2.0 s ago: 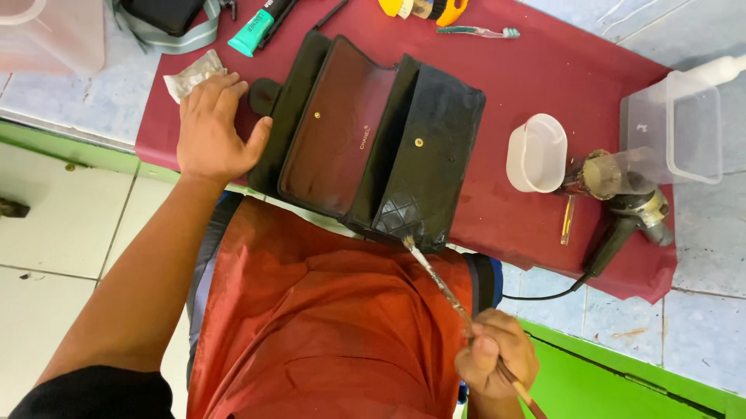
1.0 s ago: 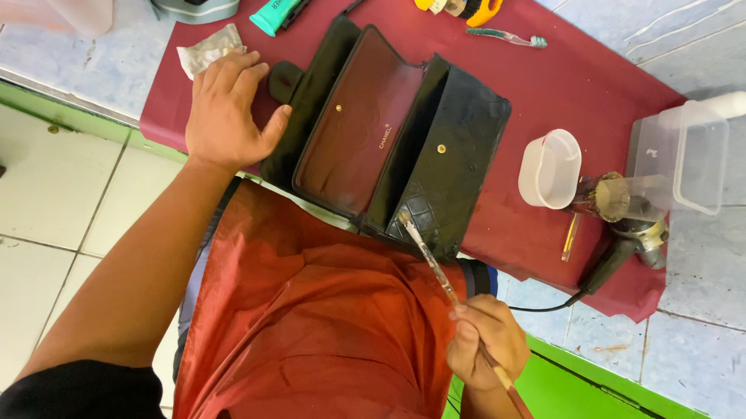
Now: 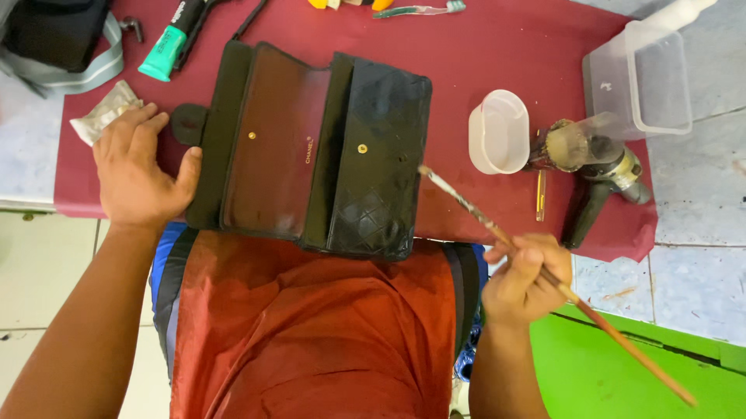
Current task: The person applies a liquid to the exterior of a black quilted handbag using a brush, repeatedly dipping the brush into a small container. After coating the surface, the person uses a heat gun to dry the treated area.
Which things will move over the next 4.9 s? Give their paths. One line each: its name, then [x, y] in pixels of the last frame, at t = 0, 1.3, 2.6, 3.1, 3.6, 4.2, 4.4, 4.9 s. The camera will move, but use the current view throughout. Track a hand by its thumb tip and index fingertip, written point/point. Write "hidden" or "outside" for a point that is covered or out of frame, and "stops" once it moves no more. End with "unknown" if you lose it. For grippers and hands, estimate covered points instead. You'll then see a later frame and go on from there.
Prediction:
long wooden-handled paintbrush: [548, 277] [551, 274] [563, 163] [552, 114] [564, 50] [562, 40] [549, 41] [530, 13]
right hand: [533, 248]/[518, 244] [523, 253]/[507, 254] [526, 136]/[511, 159] [510, 81]/[488, 110] [514, 39]/[501, 61] [506, 27]/[494, 38] [493, 31]/[484, 54] [475, 13]/[463, 35]

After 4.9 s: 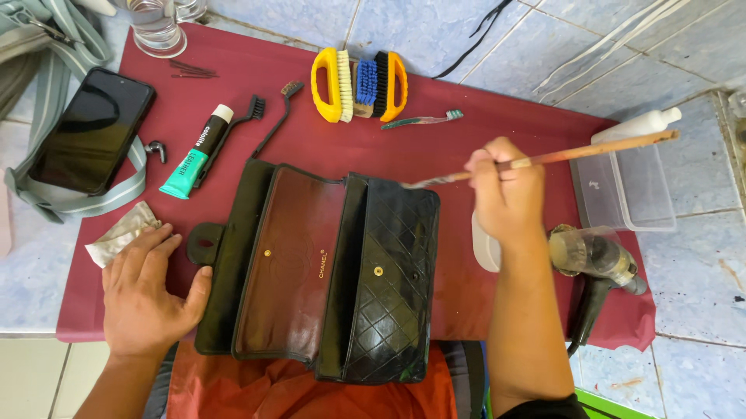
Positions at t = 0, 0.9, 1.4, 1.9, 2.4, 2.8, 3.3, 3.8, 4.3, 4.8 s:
long wooden-handled paintbrush: [534, 161] [566, 294] [570, 352] [528, 320] [572, 368] [594, 412] [559, 352] [592, 400] [582, 376] outside
left hand: [204, 269]/[176, 239] [203, 265]/[176, 235] [203, 261]/[178, 234] [204, 263]/[179, 236] [203, 263]/[179, 236] [204, 263]/[180, 236] [200, 262]/[178, 237] [194, 262]/[176, 237] [191, 260]/[175, 243] [187, 262]/[175, 241]
right hand: [483, 155]/[472, 170] [517, 258]/[501, 278] [522, 311]/[499, 316] [486, 283]/[469, 289] [513, 328]/[495, 343] [532, 362]/[505, 368] [518, 311]/[499, 313] [537, 351]/[517, 359] [558, 351]/[531, 348] outside/[514, 414]

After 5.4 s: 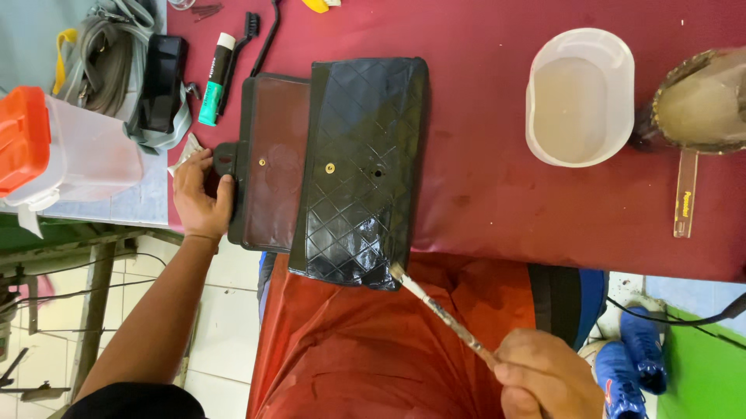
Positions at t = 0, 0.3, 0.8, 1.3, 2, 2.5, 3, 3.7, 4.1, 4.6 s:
long wooden-handled paintbrush: [530, 390] [482, 398] [478, 371] [422, 362] outside outside outside stops
worn metal and black heat gun: outside outside outside outside outside outside outside outside [618, 369] [489, 315]
left hand: [225, 177]/[215, 163] [226, 178]/[215, 163] [229, 179]/[217, 164] [233, 179]/[215, 163] [236, 176]/[216, 158] [240, 175]/[219, 157] [238, 174]/[218, 156] [234, 177]/[214, 160] [229, 181]/[208, 165] [227, 182]/[206, 165]
right hand: [511, 392]/[500, 370] [453, 385]/[468, 390] [464, 371]/[457, 352] [419, 349]/[429, 325] outside outside outside outside outside/[551, 418] outside

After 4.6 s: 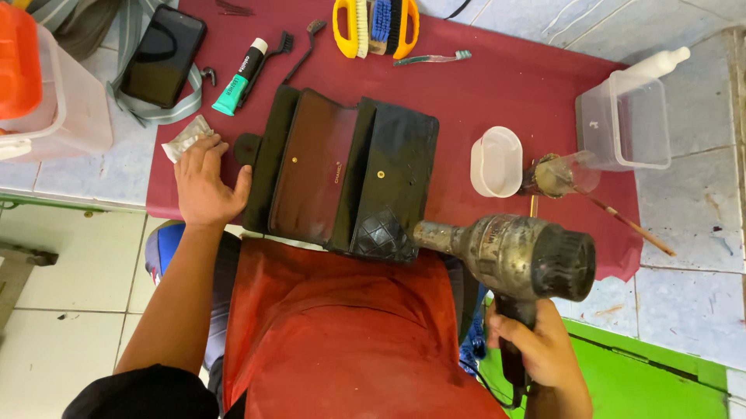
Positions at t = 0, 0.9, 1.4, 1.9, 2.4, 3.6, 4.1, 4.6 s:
worn metal and black heat gun: [513, 256] [502, 247] [494, 276] [493, 241] [500, 186] [488, 149] [475, 112] [501, 59]
right hand: [490, 318]/[491, 328] [485, 318]/[488, 337] [488, 346]/[486, 348] [486, 309]/[492, 323] [488, 261]/[495, 287] [480, 226]/[484, 239] [473, 190]/[479, 202] [494, 130]/[497, 143]

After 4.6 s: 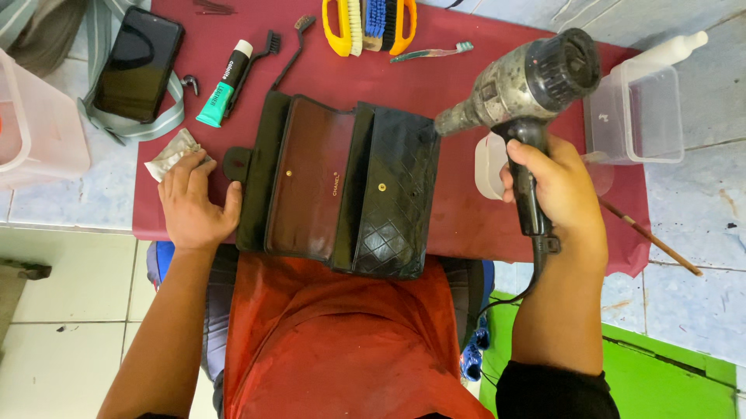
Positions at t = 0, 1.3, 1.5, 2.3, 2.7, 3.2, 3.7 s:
worn metal and black heat gun: [522, 86] [483, 95] [501, 122] [539, 229] [525, 228] [529, 260] [532, 296]
left hand: [237, 180]/[216, 166] [234, 180]/[213, 166] [216, 165]/[186, 141] [171, 64]/[92, 10] [225, 156]/[195, 128] [224, 198]/[197, 176] [221, 200]/[198, 179]
right hand: [504, 140]/[506, 153] [476, 161]/[481, 173] [496, 195]/[494, 203] [534, 294]/[518, 323] [519, 290]/[509, 322] [525, 326]/[509, 347] [518, 357]/[513, 366]

